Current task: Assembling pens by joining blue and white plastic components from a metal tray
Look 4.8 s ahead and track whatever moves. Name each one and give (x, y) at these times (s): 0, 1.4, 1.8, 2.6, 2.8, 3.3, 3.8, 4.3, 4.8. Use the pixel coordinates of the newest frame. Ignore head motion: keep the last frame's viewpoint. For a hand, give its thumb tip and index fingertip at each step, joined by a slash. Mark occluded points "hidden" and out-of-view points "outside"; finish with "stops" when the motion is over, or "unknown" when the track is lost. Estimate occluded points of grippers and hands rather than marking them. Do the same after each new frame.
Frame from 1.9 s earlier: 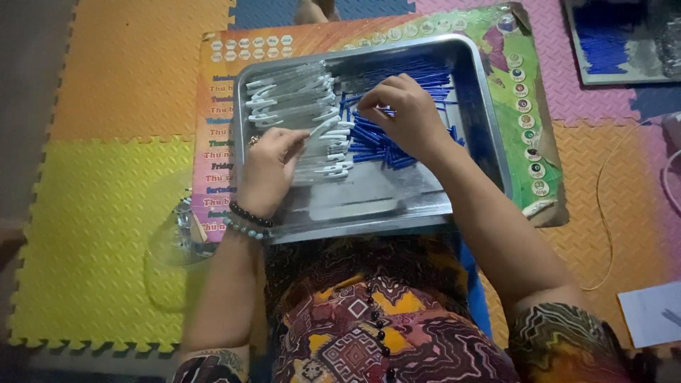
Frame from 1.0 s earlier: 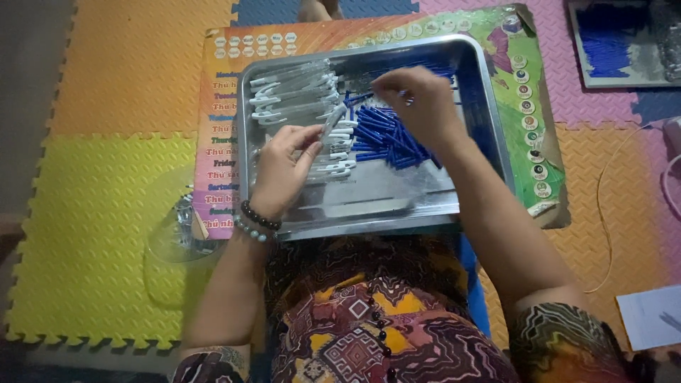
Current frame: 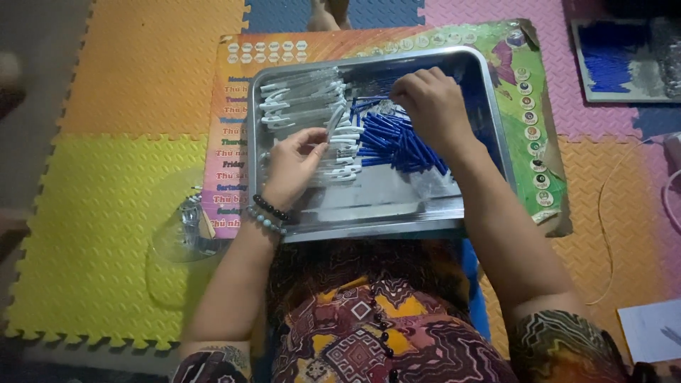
clear pen barrel with white clip: (332, 124) (345, 141) (343, 140) (339, 135) (338, 134) (338, 139) (342, 140) (346, 138) (353, 140)
thin blue ink refill: (375, 98) (368, 118) hidden hidden hidden hidden hidden hidden hidden
left hand: (324, 149)/(327, 131) (339, 154)/(343, 141) (336, 153)/(342, 139) (334, 152)/(335, 126) (333, 153)/(335, 127) (331, 158)/(336, 131) (334, 159)/(341, 131) (336, 158)/(342, 130) (344, 161)/(348, 134)
right hand: (397, 94)/(397, 93) (379, 112)/(371, 118) (374, 133)/(347, 111) (403, 144)/(401, 133) (406, 143)/(404, 136) (382, 125)/(378, 107) (373, 124)/(373, 81) (368, 108)/(371, 86) (367, 123)/(372, 91)

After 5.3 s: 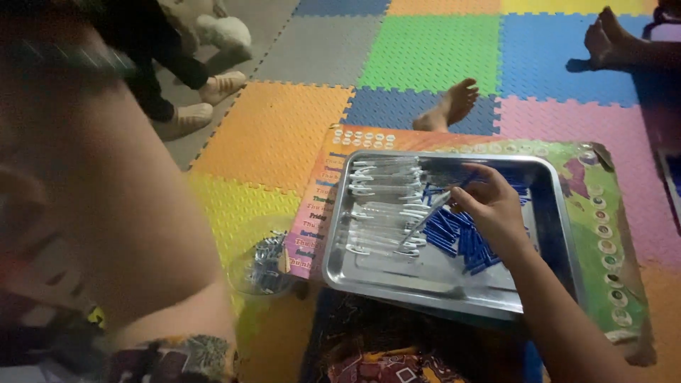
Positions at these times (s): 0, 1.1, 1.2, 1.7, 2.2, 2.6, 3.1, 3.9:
clear pen barrel with white clip: (428, 217) (426, 196) stops
short blue pen plunger: (466, 182) (453, 181) (444, 186) (449, 182) stops
left hand: (322, 93)/(322, 54) (424, 206)/(429, 194) (418, 209)/(424, 196) (414, 209)/(420, 197) (409, 211)/(416, 198) (409, 211)/(416, 198) (411, 213)/(419, 198) (413, 212)/(423, 195)
right hand: (454, 194)/(464, 165) (464, 180)/(458, 164) (459, 180)/(456, 164) (457, 180)/(456, 171) (455, 178)/(457, 167) (458, 179)/(454, 168) (454, 178)/(449, 161) (451, 179)/(451, 162)

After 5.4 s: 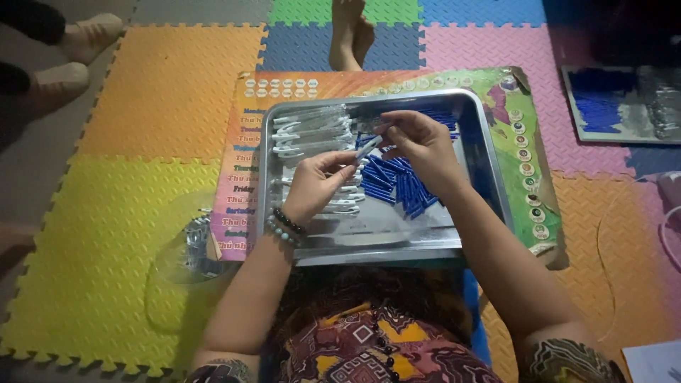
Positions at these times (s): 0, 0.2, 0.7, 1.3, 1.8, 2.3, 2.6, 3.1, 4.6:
clear pen barrel with white clip: (363, 151) (364, 149) (359, 153) (357, 157) (359, 160) (362, 162) (360, 162) (360, 156) (339, 158)
left hand: (355, 170)/(357, 154) (354, 169)/(358, 155) (349, 170)/(353, 157) (346, 171)/(353, 160) (348, 174)/(353, 162) (350, 174)/(356, 162) (349, 174)/(356, 162) (345, 171)/(354, 163) (327, 171)/(334, 157)
right hand: (389, 131)/(382, 116) (387, 130)/(381, 124) (383, 137)/(377, 152) (387, 144)/(370, 143) (382, 140)/(378, 163) (381, 136)/(393, 172) (381, 137)/(398, 175) (378, 141)/(386, 155) (385, 153)/(378, 148)

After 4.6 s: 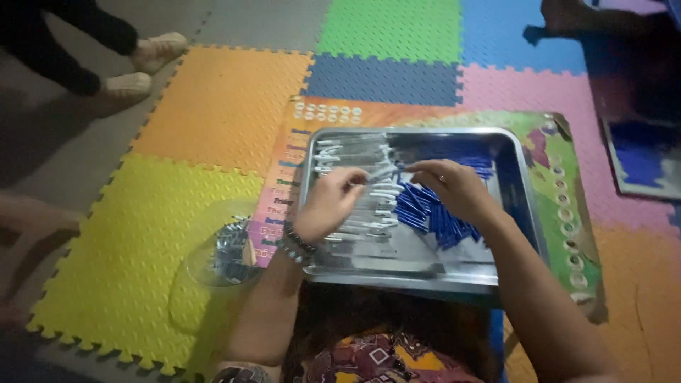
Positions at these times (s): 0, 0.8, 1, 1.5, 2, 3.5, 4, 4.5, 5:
left hand: (360, 188)/(368, 175) (220, 171)/(207, 153) (335, 168)/(342, 158) (355, 197)/(361, 187) (377, 161)/(374, 149) (390, 173)/(381, 162) (395, 174)/(387, 162) (394, 170)/(386, 161) (388, 171)/(382, 159)
right hand: (417, 177)/(410, 172) (457, 164)/(455, 161) (416, 171)/(419, 167) (428, 161)/(424, 153) (424, 165)/(422, 159) (401, 175)/(402, 146) (401, 173)/(406, 146) (401, 170)/(410, 145) (401, 170)/(408, 156)

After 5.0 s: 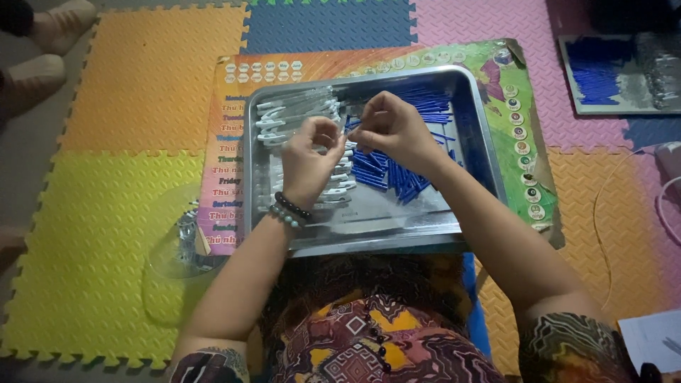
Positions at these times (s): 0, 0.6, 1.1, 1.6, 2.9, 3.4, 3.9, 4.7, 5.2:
clear pen barrel with white clip: hidden hidden hidden hidden (311, 128) (322, 125) (343, 116) (361, 132) (343, 129)
left hand: (345, 140)/(335, 127) (348, 136)/(344, 130) (347, 134)/(345, 127) (338, 136)/(340, 128) (280, 108)/(287, 118) (289, 109)/(300, 122) (316, 118)/(318, 129) (355, 155)/(360, 130) (341, 149)/(342, 124)
right hand: (356, 137)/(360, 120) (353, 136)/(351, 120) (354, 133)/(348, 122) (352, 133)/(351, 133) (356, 138)/(357, 131) (364, 122)/(365, 115) (385, 98)/(385, 91) (378, 109)/(380, 100) (394, 111)/(396, 101)

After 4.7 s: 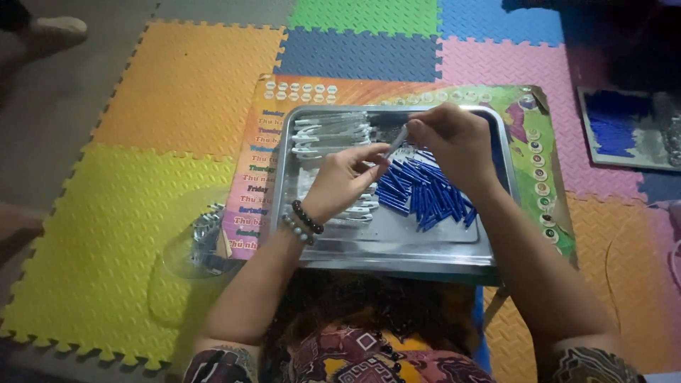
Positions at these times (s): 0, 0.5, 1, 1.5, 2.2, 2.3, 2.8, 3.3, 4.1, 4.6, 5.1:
clear pen barrel with white clip: (392, 147) (372, 142) (366, 152) (370, 162) (378, 174) (375, 190) (373, 216) (376, 205) (365, 161) (368, 168) (381, 178)
thin blue ink refill: hidden hidden hidden (395, 140) (395, 154) hidden hidden hidden hidden hidden hidden
left hand: (383, 168)/(390, 145) (368, 161)/(371, 137) (364, 158)/(367, 143) (366, 168)/(374, 153) (372, 180)/(381, 165) (377, 187)/(387, 173) (374, 208)/(382, 195) (375, 202)/(380, 183) (362, 167)/(371, 152) (365, 173)/(374, 158) (376, 185)/(383, 168)
right hand: (411, 126)/(414, 118) (424, 130)/(427, 121) (435, 159)/(436, 157) (406, 135)/(403, 133) (397, 148)/(389, 149) (400, 150)/(390, 148) (425, 150)/(418, 133) (406, 182)/(411, 180) (416, 139)/(408, 130) (413, 144)/(406, 136) (412, 138)/(411, 126)

